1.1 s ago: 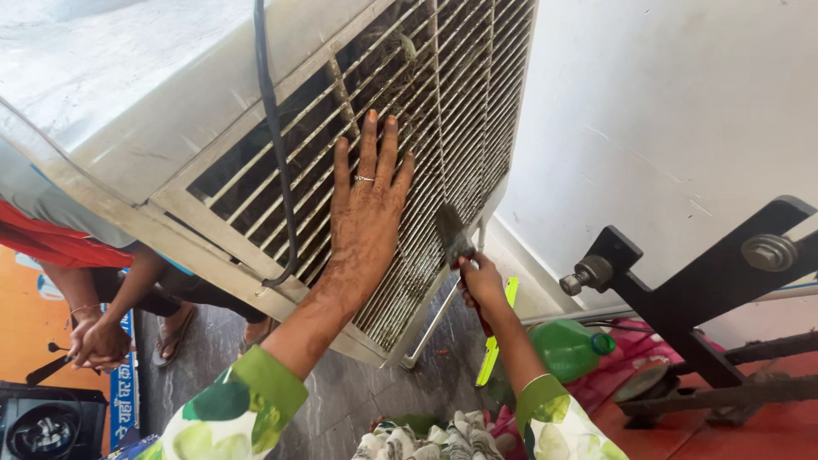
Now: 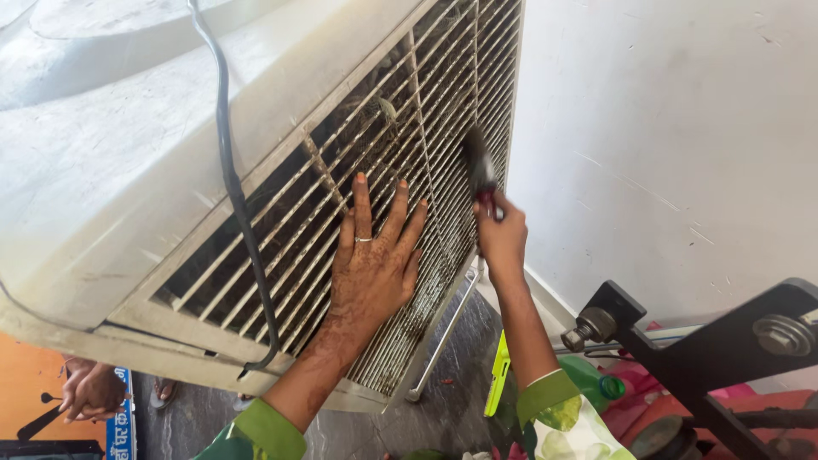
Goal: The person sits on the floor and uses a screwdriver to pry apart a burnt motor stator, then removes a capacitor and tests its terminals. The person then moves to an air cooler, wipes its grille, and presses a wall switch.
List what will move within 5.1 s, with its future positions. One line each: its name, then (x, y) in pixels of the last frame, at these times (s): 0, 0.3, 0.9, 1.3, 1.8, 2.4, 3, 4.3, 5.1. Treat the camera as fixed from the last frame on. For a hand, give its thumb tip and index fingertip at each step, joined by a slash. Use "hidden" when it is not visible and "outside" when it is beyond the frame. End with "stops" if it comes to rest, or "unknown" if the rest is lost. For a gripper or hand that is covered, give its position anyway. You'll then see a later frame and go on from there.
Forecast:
paintbrush with dark red handle: (484, 187) (485, 160) (500, 126) (467, 275) (501, 158) (517, 340) outside outside outside
left hand: (412, 249)/(418, 203) (422, 260)/(429, 207) (426, 258)/(433, 206) (425, 244)/(432, 197) (427, 231)/(446, 178) (457, 345)/(511, 288) outside outside outside
right hand: (474, 207)/(489, 192) (477, 177)/(495, 154) (484, 155)/(505, 130) (471, 300)/(467, 267) (494, 219)/(517, 166) (528, 404)/(539, 350) unknown

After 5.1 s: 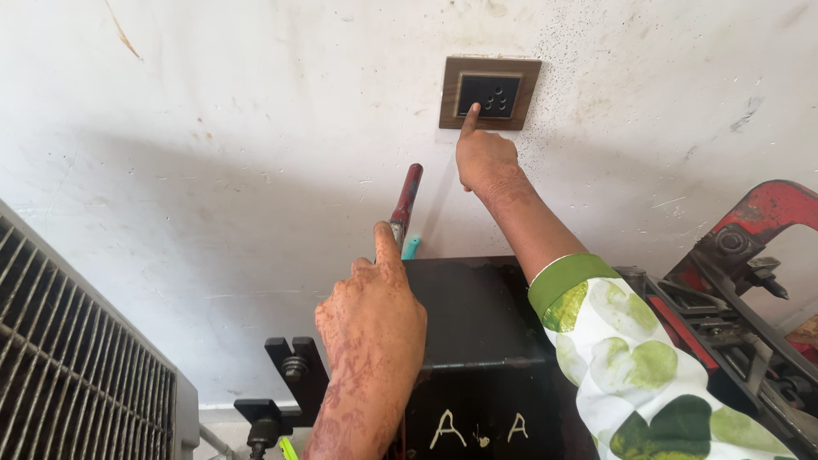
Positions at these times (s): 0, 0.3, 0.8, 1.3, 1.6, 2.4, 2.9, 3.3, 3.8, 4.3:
paintbrush with dark red handle: (401, 217) (404, 219) (403, 224) (402, 223) (402, 224) (403, 224) (404, 225) (407, 221) (347, 200) (293, 351)
left hand: (388, 294)/(373, 230) (392, 296)/(375, 231) (393, 299)/(377, 239) (392, 295)/(376, 240) (390, 296)/(375, 236) (392, 300)/(377, 236) (394, 302)/(380, 240) (400, 288)/(384, 228) (317, 293)/(270, 210) outside/(85, 449)
right hand: (474, 161)/(478, 101) (469, 147)/(474, 102) (483, 134)/(480, 84) (485, 148)/(471, 106) (494, 133)/(480, 93) (488, 145)/(471, 108) (488, 138)/(481, 94) (465, 150)/(473, 132) (394, 140)/(395, 104) (327, 304)/(318, 287)

